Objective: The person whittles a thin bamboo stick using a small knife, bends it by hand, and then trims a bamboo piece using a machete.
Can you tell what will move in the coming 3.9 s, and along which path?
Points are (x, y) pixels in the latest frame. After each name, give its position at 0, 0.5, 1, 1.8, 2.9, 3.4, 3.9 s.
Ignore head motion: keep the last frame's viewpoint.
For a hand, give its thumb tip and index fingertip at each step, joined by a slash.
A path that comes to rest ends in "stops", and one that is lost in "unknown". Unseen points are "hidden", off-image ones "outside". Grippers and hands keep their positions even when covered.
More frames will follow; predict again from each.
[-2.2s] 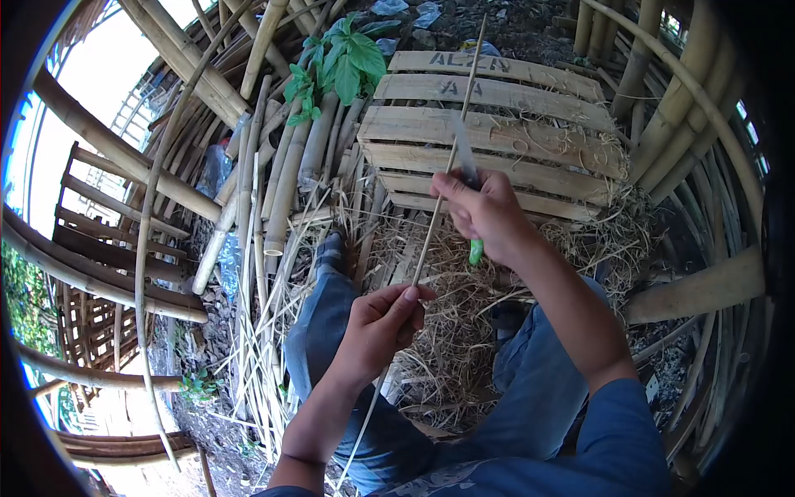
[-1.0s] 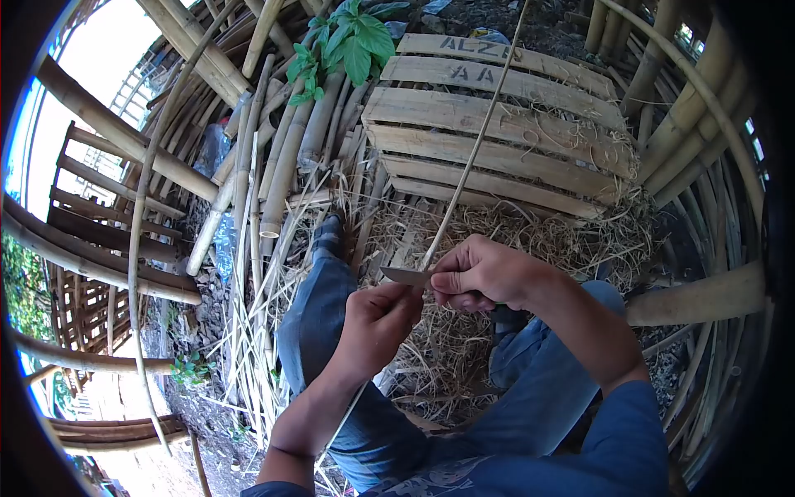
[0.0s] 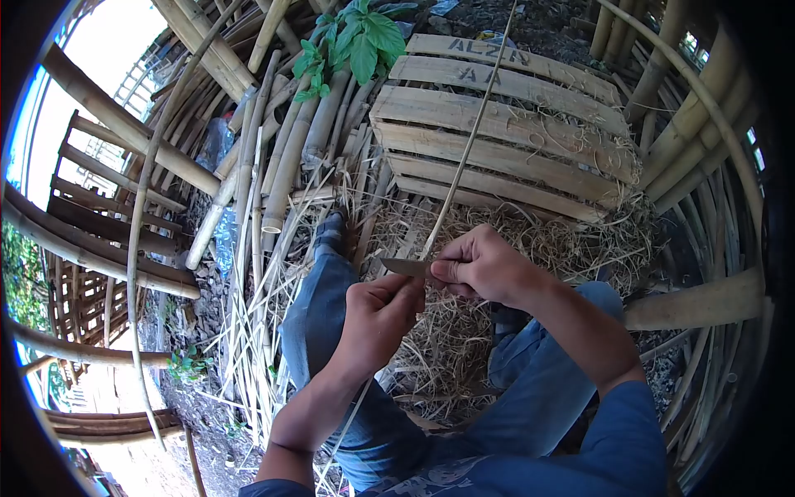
small green-handled knife: (435, 270) (438, 266) (440, 256) (437, 255) (464, 225) (476, 210) (507, 168)
left hand: (416, 280)/(426, 292) (417, 280)/(427, 288) (409, 268)/(426, 268) (411, 274)/(424, 270) (409, 288)/(416, 273) (416, 294)/(419, 275) (419, 296)/(425, 278)
right hand: (431, 271)/(432, 287) (443, 265)/(438, 272) (446, 252)/(440, 255) (431, 243)/(440, 272) (465, 201)/(475, 227) (468, 205)/(481, 230) (498, 161)/(507, 188)

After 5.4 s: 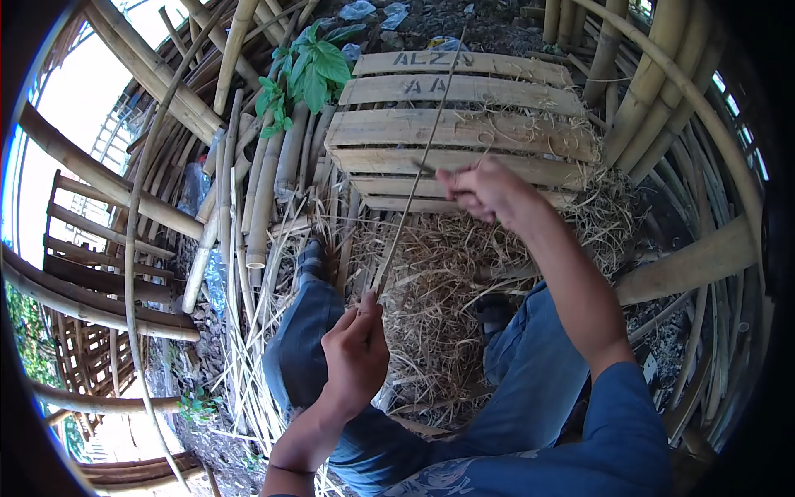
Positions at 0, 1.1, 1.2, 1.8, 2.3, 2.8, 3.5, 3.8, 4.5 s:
thin bamboo stick: (386, 270) (389, 270) (387, 270) (399, 272) (408, 287) (404, 312) (352, 353) (356, 376) (329, 402)
small green-handled knife: (450, 178) (448, 181) (456, 172) (478, 142) (511, 128) (526, 138) (463, 186) (467, 172) (481, 177)
left hand: (377, 311)/(378, 296) (381, 313)/(381, 296) (377, 315)/(377, 298) (384, 318)/(386, 300) (390, 333)/(391, 311) (380, 357)/(385, 337) (336, 397)/(338, 382) (348, 426)/(337, 404) (319, 450)/(320, 431)
right hand: (437, 180)/(453, 202) (439, 180)/(454, 202) (447, 171)/(462, 193) (472, 138)/(483, 158) (499, 120)/(509, 145) (511, 126)/(515, 148) (454, 193)/(467, 195) (464, 179)/(473, 192) (471, 182)/(480, 192)

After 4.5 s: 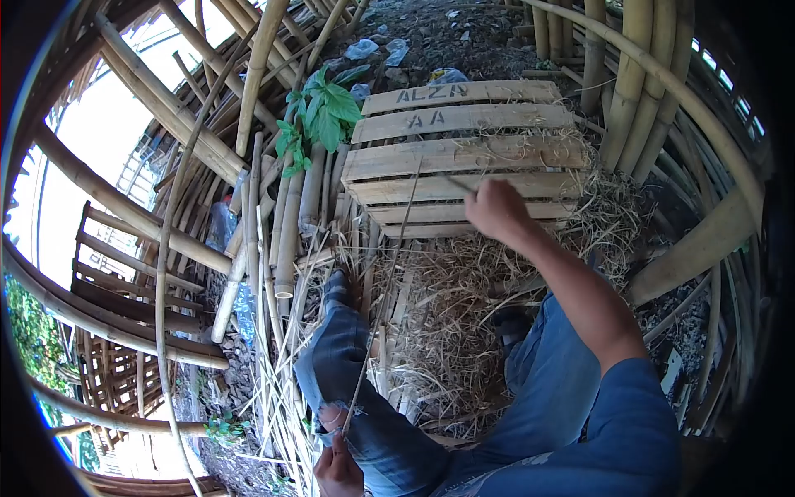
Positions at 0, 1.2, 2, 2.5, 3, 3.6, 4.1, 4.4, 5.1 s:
thin bamboo stick: (352, 408) (373, 309) (389, 296) (400, 310) (389, 311) (390, 295) (391, 326) (391, 329) (386, 348)
small green-handled knife: (477, 195) (440, 197) (406, 244) (407, 238) (408, 269) (398, 303) (417, 226) (403, 281) (399, 316)
left hand: (341, 454)/(342, 434) (372, 351)/(382, 338) (389, 331)/(409, 339) (400, 347)/(416, 354) (392, 343)/(403, 344) (392, 347)/(399, 347) (393, 361)/(398, 360) (394, 362)/(401, 362) (383, 375)/(396, 383)
right hand: (469, 200)/(478, 209) (439, 172)/(421, 191) (392, 256)/(419, 241) (398, 245)/(422, 245) (394, 290)/(425, 263) (380, 319)/(412, 299) (399, 247)/(429, 237) (386, 297)/(418, 278) (384, 333)/(414, 309)

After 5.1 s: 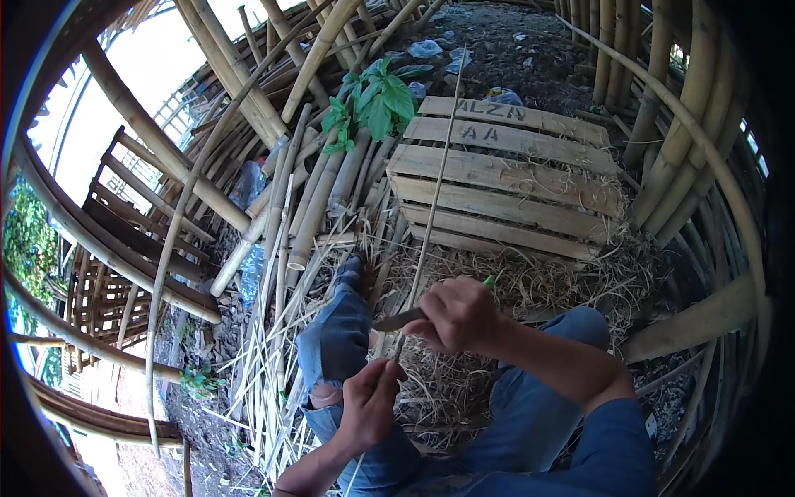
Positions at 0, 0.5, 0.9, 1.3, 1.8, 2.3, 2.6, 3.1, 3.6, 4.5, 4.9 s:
thin bamboo stick: (401, 340) (410, 347) (407, 359) (419, 359) (371, 278) (339, 259) (339, 258) (301, 173) (363, 268) (287, 141) (288, 127)
small green-handled knife: (425, 312) (465, 231) (479, 214) (567, 175) (585, 180) (628, 184) (632, 190) (616, 186) (607, 183) (616, 195) (616, 194)
left hand: (392, 365)/(402, 377) (396, 374)/(409, 393) (391, 396)/(400, 409) (371, 408)/(373, 412) (282, 335)/(275, 337) (192, 318)/(187, 319) (182, 323)/(176, 325) (177, 312)/(170, 322) (180, 307)/(176, 308) (162, 358)/(157, 345) (171, 356)/(165, 343)
right hand: (408, 324)/(439, 308) (444, 244)/(466, 251) (474, 214)/(487, 226) (569, 144)/(548, 161) (586, 162)/(578, 160) (628, 163)/(631, 148) (635, 165)/(639, 153) (624, 159)/(632, 146) (612, 157)/(610, 142) (651, 170)/(634, 172) (652, 171)/(637, 174)

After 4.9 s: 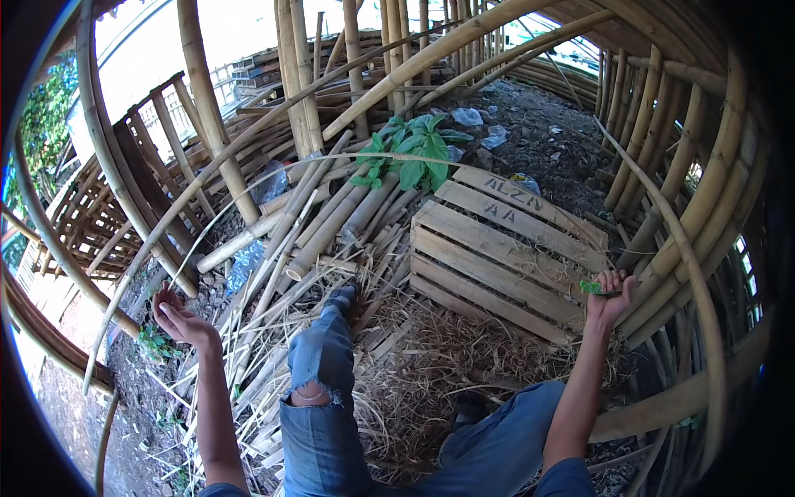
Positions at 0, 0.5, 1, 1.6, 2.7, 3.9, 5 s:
thin bamboo stick: (379, 155) (375, 150) (370, 151) (388, 127) (409, 284) (411, 267) (423, 331)
small green-handled knife: (602, 288) (601, 286) (603, 288) (600, 288) (590, 287) (561, 276) (487, 291)
left hand: (160, 308)/(157, 293) (159, 309)/(153, 292) (155, 308)/(148, 290) (160, 309)/(152, 290) (248, 301)/(241, 291) (315, 254)/(316, 263) (406, 351)/(410, 366)
right hand: (637, 275)/(624, 275) (635, 273)/(623, 275) (636, 275)/(624, 277) (635, 273)/(622, 279) (618, 263)/(607, 265) (588, 252)/(560, 248) (484, 288)/(483, 301)

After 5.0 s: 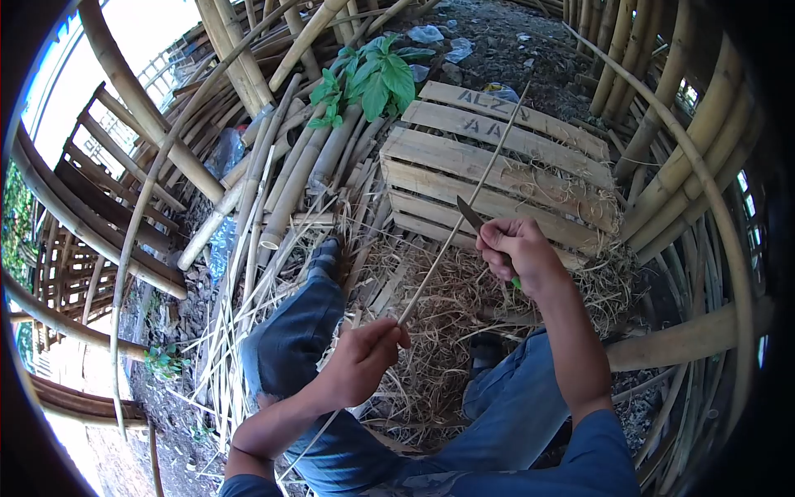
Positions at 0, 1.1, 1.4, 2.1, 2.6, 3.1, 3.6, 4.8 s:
thin bamboo stick: (414, 302) (422, 306) (421, 313) (419, 310) (415, 311) (418, 318) (417, 311) (409, 314)
small green-handled knife: (487, 236) (473, 261) (438, 308) (430, 318) (464, 271) (439, 311) (473, 261) (458, 283)
left hand: (397, 332)/(407, 347) (408, 344)/(418, 341) (407, 345)/(417, 342) (404, 346)/(413, 345) (402, 348)/(411, 346) (405, 345)/(420, 347) (405, 339)/(421, 343) (392, 336)/(410, 349)
right hand: (481, 232)/(483, 250) (465, 261)/(468, 278) (437, 303)/(439, 319) (428, 318)/(432, 336) (459, 271)/(461, 286) (440, 298)/(445, 316) (470, 257)/(467, 271) (455, 282)/(457, 301)

